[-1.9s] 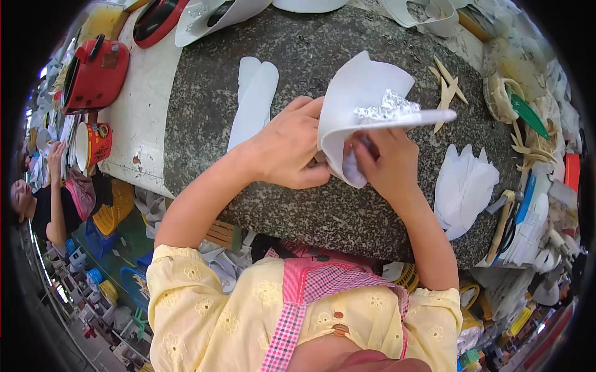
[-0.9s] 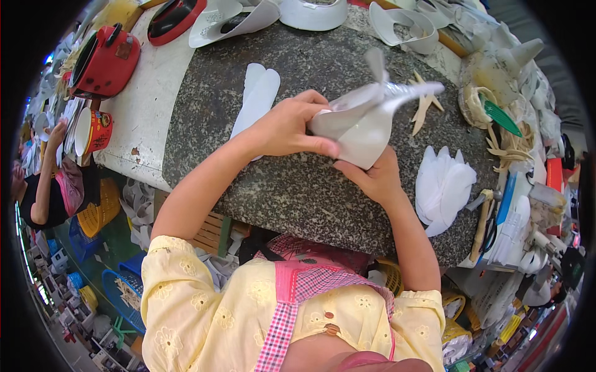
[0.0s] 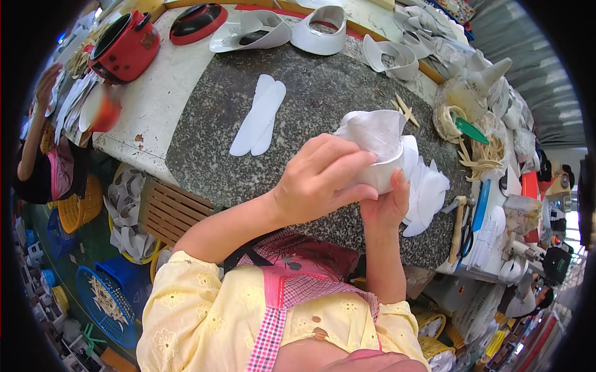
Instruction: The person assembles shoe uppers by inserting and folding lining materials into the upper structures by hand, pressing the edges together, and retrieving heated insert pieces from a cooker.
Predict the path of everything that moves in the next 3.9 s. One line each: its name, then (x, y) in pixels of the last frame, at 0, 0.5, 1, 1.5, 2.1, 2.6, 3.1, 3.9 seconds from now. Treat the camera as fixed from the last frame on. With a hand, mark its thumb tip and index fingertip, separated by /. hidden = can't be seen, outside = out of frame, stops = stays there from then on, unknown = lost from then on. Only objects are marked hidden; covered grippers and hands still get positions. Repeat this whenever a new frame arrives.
white shoe upper with rhinestone bow: (377, 147) (389, 153) (379, 151) (376, 150) (359, 151) (363, 158) (360, 156) (368, 133)
left hand: (372, 194)/(371, 160) (365, 183)/(364, 162) (338, 181)/(349, 172) (342, 180)/(343, 167) (329, 183)/(332, 169) (323, 191)/(329, 176) (333, 189)/(330, 183) (344, 157)/(343, 151)
right hand: (402, 172)/(384, 140) (393, 180)/(399, 150) (386, 177)/(377, 145) (357, 181)/(378, 151) (360, 176)/(374, 149) (355, 185)/(376, 161) (354, 184)/(370, 160) (376, 170)/(381, 157)

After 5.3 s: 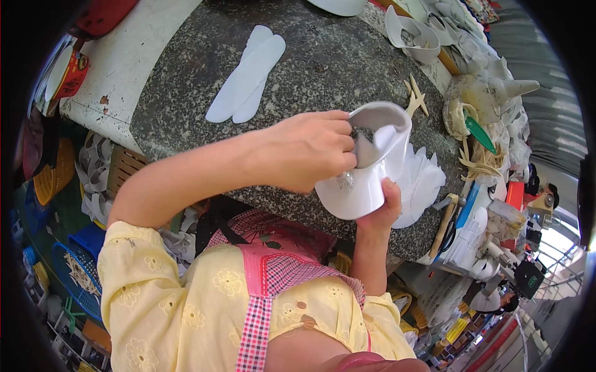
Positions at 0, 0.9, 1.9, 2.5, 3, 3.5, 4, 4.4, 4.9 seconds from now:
white shoe upper with rhinestone bow: (368, 167) (365, 144) (363, 169) (367, 176) (368, 179) (362, 172) (361, 181) (378, 147) (386, 156)
left hand: (325, 171)/(342, 164) (355, 184)/(355, 162) (398, 140)/(379, 150) (402, 165)/(396, 167) (404, 167)/(382, 169) (398, 148)/(392, 149) (399, 151)/(394, 151) (383, 189)/(396, 165) (381, 182)/(384, 172)
right hand: (393, 183)/(374, 147) (372, 175)/(384, 154) (403, 172)/(395, 138) (408, 188)/(401, 149) (405, 194)/(398, 153) (403, 188)/(388, 144) (399, 197)/(388, 148) (407, 189)/(398, 149) (391, 195)/(394, 165)

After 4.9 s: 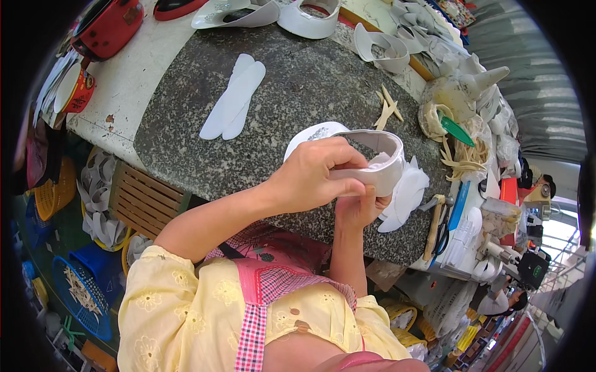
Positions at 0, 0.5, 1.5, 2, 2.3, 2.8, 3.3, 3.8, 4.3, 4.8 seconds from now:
white shoe upper with rhinestone bow: (359, 158) (384, 112) (328, 141) (331, 138) (332, 140) (320, 137) (323, 134) (338, 149) (340, 147) (364, 134)
left hand: (355, 182)/(356, 172) (336, 176)/(341, 170) (287, 189)/(311, 172) (317, 163)/(328, 153) (316, 161)/(319, 156) (292, 155)/(311, 145) (284, 174)/(309, 157) (309, 179)/(318, 170) (307, 182)/(315, 177) (318, 182)/(337, 173)
right hand: (367, 193)/(369, 167) (364, 220)/(377, 216) (330, 198)/(328, 172) (330, 194)/(328, 181) (328, 193)/(326, 183) (322, 191)/(320, 173) (330, 185)/(327, 164) (341, 201)/(336, 175) (338, 188)/(340, 160) (379, 148)/(376, 131)

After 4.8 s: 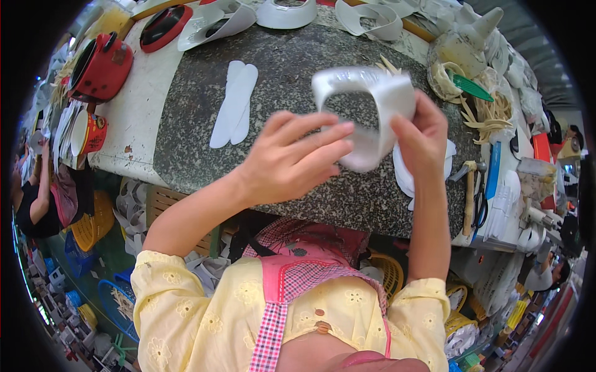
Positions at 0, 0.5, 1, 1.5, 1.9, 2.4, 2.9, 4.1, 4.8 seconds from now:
white shoe upper with rhinestone bow: (368, 110) (313, 108) (319, 127) (330, 128) (324, 133) (318, 133) (315, 137) (322, 128) (323, 131)
left hand: (331, 169)/(345, 157) (284, 156)/(304, 131) (286, 136)/(313, 125) (297, 169)/(308, 152) (294, 175)/(303, 161) (285, 168)/(292, 153) (272, 190)/(295, 164) (303, 162)/(310, 154) (304, 163)/(320, 152)
right hand: (387, 122)/(381, 104) (339, 162)/(330, 140) (357, 134)/(357, 129) (324, 187)/(327, 164) (329, 178)/(332, 167) (324, 170)/(327, 167) (333, 196)/(326, 171) (349, 156)/(339, 139) (352, 164)/(342, 140)

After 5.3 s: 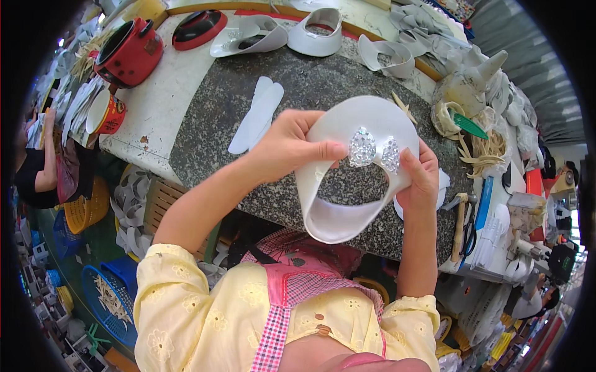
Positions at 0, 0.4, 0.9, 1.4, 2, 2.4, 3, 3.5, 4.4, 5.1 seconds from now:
white shoe upper with rhinestone bow: (356, 160) (356, 164) (343, 135) (343, 144) (338, 141) (335, 141) (334, 146) (348, 139) (356, 151) (343, 181)
left hand: (346, 150)/(348, 138) (333, 124)/(347, 130) (321, 165)/(340, 156) (315, 175)/(322, 169) (319, 164)/(324, 157) (315, 164)/(321, 158) (288, 183)/(309, 171) (321, 159)/(341, 156) (342, 128)/(348, 83) (352, 153)/(345, 151)
right hand: (403, 153)/(393, 130) (405, 161)/(395, 140) (378, 170)/(390, 159) (339, 196)/(336, 181) (334, 200)/(333, 178) (333, 200)/(335, 181) (346, 200)/(339, 180) (364, 181)/(366, 156) (376, 170)/(375, 153) (380, 151)/(370, 161)

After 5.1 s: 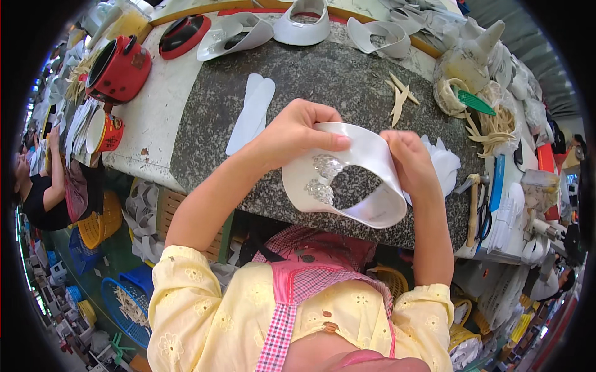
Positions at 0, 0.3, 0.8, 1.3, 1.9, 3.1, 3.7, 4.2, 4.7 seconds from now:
white shoe upper with rhinestone bow: (345, 175) (395, 198) hidden hidden hidden hidden hidden hidden hidden
white shoe upper: (235, 36) (235, 36) outside (248, 26) (253, 34) (230, 60) stops
white shoe upper: (303, 23) (303, 23) (264, 1) (314, 40) (341, 71) (342, 136) (329, 126) stops
thin white lining piece: hidden hidden hidden hidden hidden hidden (436, 168) (421, 188) (434, 170)
left hand: (351, 146)/(343, 144) (273, 50)/(268, 30) (218, 1)/outside (260, 20)/(260, 20) (257, 67)/(266, 54) (324, 167)/(338, 147) (416, 195)/(429, 188) (424, 172)/(430, 170) (399, 153)/(413, 149)
right hand: (380, 140)/(372, 152) (422, 210)/(415, 201) (415, 312)/(427, 305) (384, 294)/(415, 259) (348, 84)/(365, 50) (427, 180)/(431, 166) (432, 219)/(441, 208) (403, 224)/(411, 209) (427, 196)/(430, 176)

